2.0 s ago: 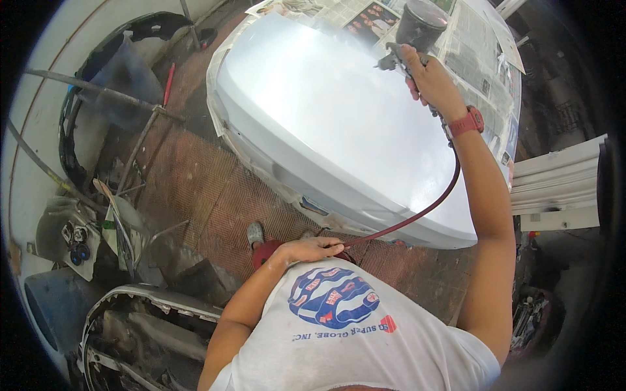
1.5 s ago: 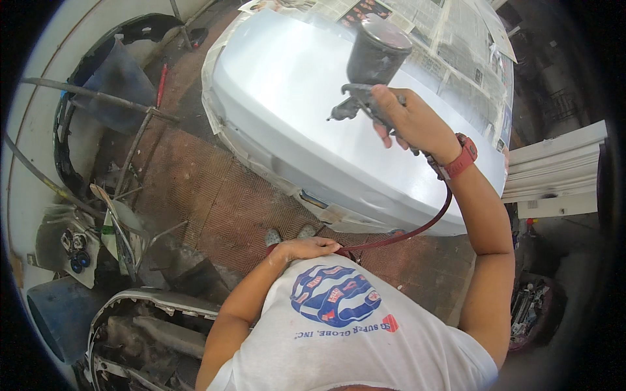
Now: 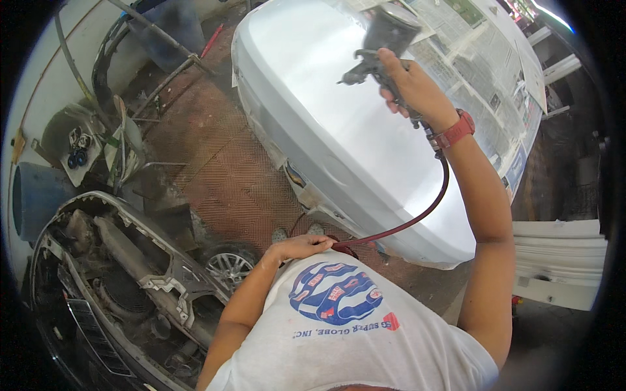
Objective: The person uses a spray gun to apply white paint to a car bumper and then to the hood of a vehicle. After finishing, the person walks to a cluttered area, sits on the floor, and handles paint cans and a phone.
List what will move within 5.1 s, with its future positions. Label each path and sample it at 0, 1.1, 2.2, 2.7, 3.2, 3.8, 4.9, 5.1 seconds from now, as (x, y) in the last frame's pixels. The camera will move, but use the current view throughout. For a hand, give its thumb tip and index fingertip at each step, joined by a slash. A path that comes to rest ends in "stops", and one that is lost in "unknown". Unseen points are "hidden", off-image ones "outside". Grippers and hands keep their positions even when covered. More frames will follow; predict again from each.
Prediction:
paint spray gun with metal cup: (379, 59) (387, 93) (436, 110) (456, 119) (491, 101) (464, 170) (475, 173) (473, 188)
red air hose: (416, 220) (422, 241) (429, 266) (435, 271) (454, 249) (460, 276) (463, 281) (464, 283)
round metal spray cup lid: (399, 16) (413, 38) (473, 72) (489, 90) (513, 79) (503, 137) (510, 142) (510, 154)
left hand: (331, 245)/(334, 244) (334, 243)/(338, 241) (335, 260)/(340, 255) (343, 273)/(347, 268) (378, 287)/(379, 274) (379, 294)/(378, 283) stops
right hand: (379, 49)/(382, 83) (388, 92)/(396, 128) (442, 114)/(433, 135) (460, 116)/(455, 148) (484, 92)/(477, 104) (475, 171)/(460, 184) (478, 182)/(467, 185) (477, 198)/(466, 203)

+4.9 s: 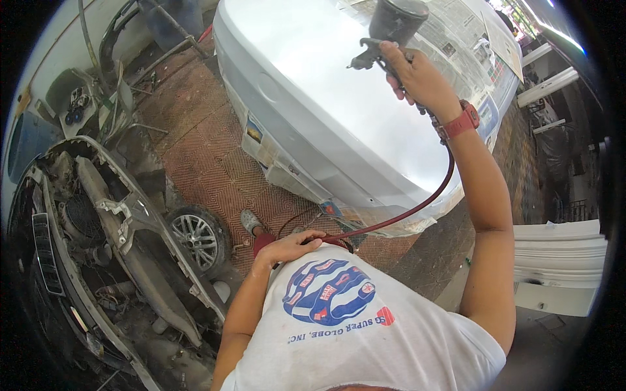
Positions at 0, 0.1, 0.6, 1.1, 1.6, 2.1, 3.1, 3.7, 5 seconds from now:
paint spray gun with metal cup: (383, 45) (377, 50) (445, 45) (431, 62) (437, 71) (473, 74) (474, 90) (459, 129) (474, 147)
red air hose: (419, 207) (419, 209) (432, 198) (437, 216) (439, 222) (447, 219) (441, 227) (427, 258) (455, 266)
round metal spray cup lid: (407, 6) (401, 6) (465, 22) (454, 29) (462, 42) (493, 50) (501, 72) (493, 102) (504, 118)
left hand: (321, 243)/(323, 236) (321, 240)/(322, 234) (327, 239)/(330, 230) (330, 241)/(332, 232) (328, 239)/(330, 232) (336, 241)/(339, 231) (333, 242)/(334, 235) (326, 246)/(327, 241) (359, 280)/(355, 271)
right hand: (383, 45)/(388, 70) (379, 51)/(385, 79) (439, 37)/(438, 61) (426, 62)/(428, 90) (439, 69)/(436, 96) (465, 69)/(461, 89) (474, 84)/(467, 109) (463, 132)/(455, 162) (477, 150)/(465, 167)

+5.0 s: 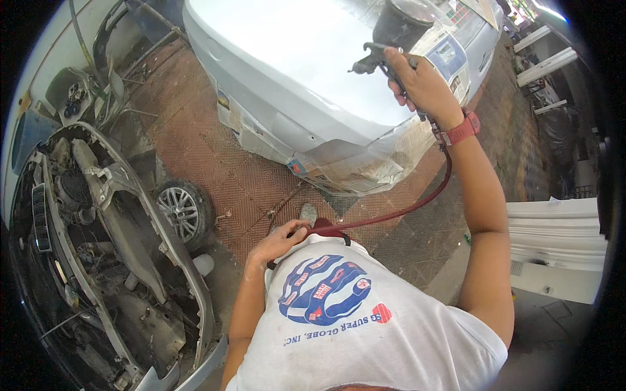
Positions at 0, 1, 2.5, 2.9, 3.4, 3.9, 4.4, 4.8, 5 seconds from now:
paint spray gun with metal cup: (388, 49) (430, 73) (436, 126) (451, 70) (454, 59) (329, 190) (320, 320) (337, 376) (345, 383)
red air hose: (411, 208) (408, 240) (394, 265) (421, 212) (433, 188) (382, 253) (371, 309) (386, 328) (388, 337)
round metal spray cup lid: (413, 10) (458, 43) (474, 108) (476, 53) (474, 44) (328, 163) (305, 316) (322, 387) outside
left hand: (307, 231)/(307, 224) (305, 252)/(308, 241) (293, 243)/(294, 237) (316, 231)/(315, 225) (349, 228)/(343, 226) (350, 238)/(327, 229) (331, 320)/(315, 316) (342, 379)/(332, 369) (350, 386)/(341, 375)
right hand: (387, 48)/(390, 77) (423, 74)/(420, 95) (439, 131)/(422, 137) (446, 68)/(434, 83) (450, 60)/(436, 65) (343, 226)/(322, 183) (375, 315)/(351, 297) (389, 341)/(380, 334) (391, 349)/(383, 345)

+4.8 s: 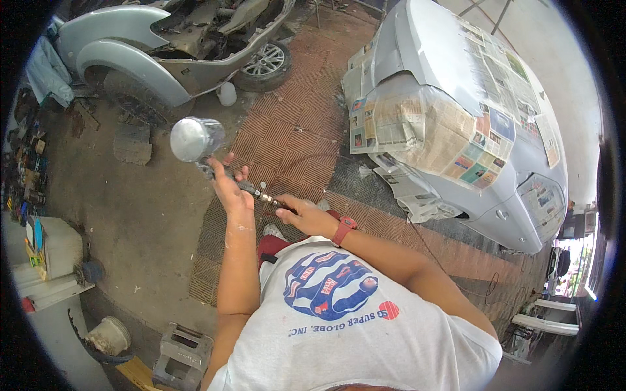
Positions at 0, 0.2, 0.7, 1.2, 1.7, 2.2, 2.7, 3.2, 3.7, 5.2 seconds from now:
paint spray gun with metal cup: (207, 159) (192, 181) (212, 220) (266, 232) (146, 300) (154, 337) (151, 301) (125, 273) (57, 218) (33, 170)
red air hose: (288, 208) (278, 216) (293, 252) (314, 272) (267, 290) (235, 224) hidden hidden hidden hidden
round metal spray cup lid: (190, 140) (170, 162) (183, 210) (243, 220) (133, 297) (149, 328) (145, 297) (122, 271) (57, 212) (32, 170)
left hand: (209, 157)/(214, 156) (195, 178)/(200, 181) (223, 218)/(224, 212) (271, 242)/(267, 234) (149, 305)/(152, 297) (157, 341)/(161, 340) (150, 308)/(160, 312) (120, 276)/(129, 282) (55, 220)/(60, 227) (31, 171)/(33, 174)
right hand: (278, 212)/(276, 205) (267, 221)/(265, 214) (294, 260)/(291, 249) (313, 273)/(307, 277) (245, 270)/(246, 259) (244, 224)/(249, 220) (140, 183)/(147, 179) (106, 160)/(111, 154) (95, 144)/(97, 142) (58, 114)/(61, 113)

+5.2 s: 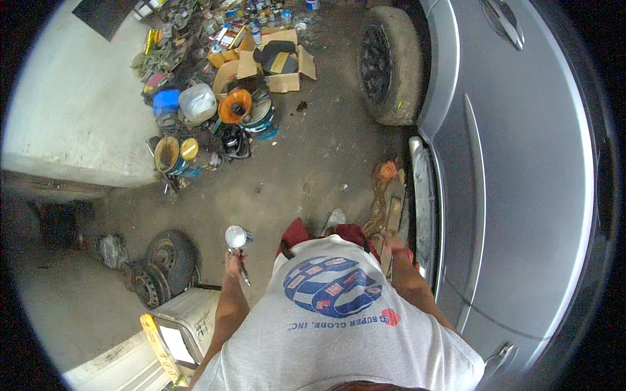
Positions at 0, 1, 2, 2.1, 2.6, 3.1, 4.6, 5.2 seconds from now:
paint spray gun with metal cup: (238, 245) (264, 56) (281, 16) (275, 5) outside outside (306, 22) (306, 25)
round metal spray cup lid: (236, 237) (267, 62) (281, 22) (275, 12) outside outside (304, 28) (301, 23)
left hand: (233, 247)/(232, 247) (260, 66)/(254, 69) (282, 24)/(282, 25) (276, 13)/(275, 16) outside outside (307, 23)/(313, 27) (308, 27)/(313, 30)
right hand: (376, 236)/(380, 232) (354, 52)/(356, 57) outside outside outside outside (290, 11)/(287, 14) (300, 14)/(292, 18)

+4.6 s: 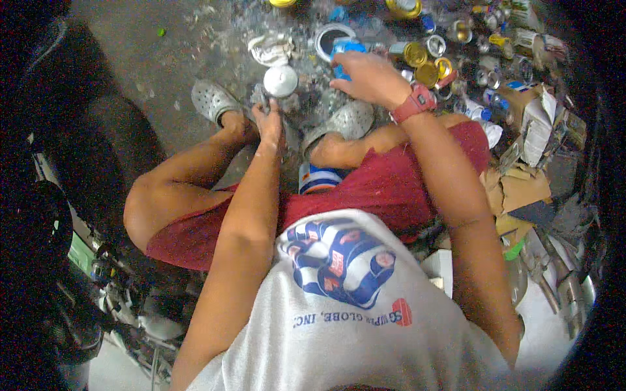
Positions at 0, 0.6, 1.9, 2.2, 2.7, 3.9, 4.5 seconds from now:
round metal spray cup lid: (281, 80) (285, 77) (416, 86) (431, 74) (424, 69) stops
blue straining cloth: (347, 54) (347, 54) (347, 54) (347, 54) (347, 54) (322, 99) (297, 104)
left hand: (272, 94)/(257, 99) (270, 90)/(255, 91) (270, 95)/(253, 95) (279, 100)/(254, 94) (275, 106)/(245, 95) (304, 106)/(299, 104) (277, 106)/(270, 103)
right hand: (334, 80)/(336, 62) (290, 96)/(305, 60) (388, 74)/(411, 76) (416, 72)/(446, 64) (390, 51)/(403, 52) (329, 88)/(338, 85) (310, 95)/(318, 94)

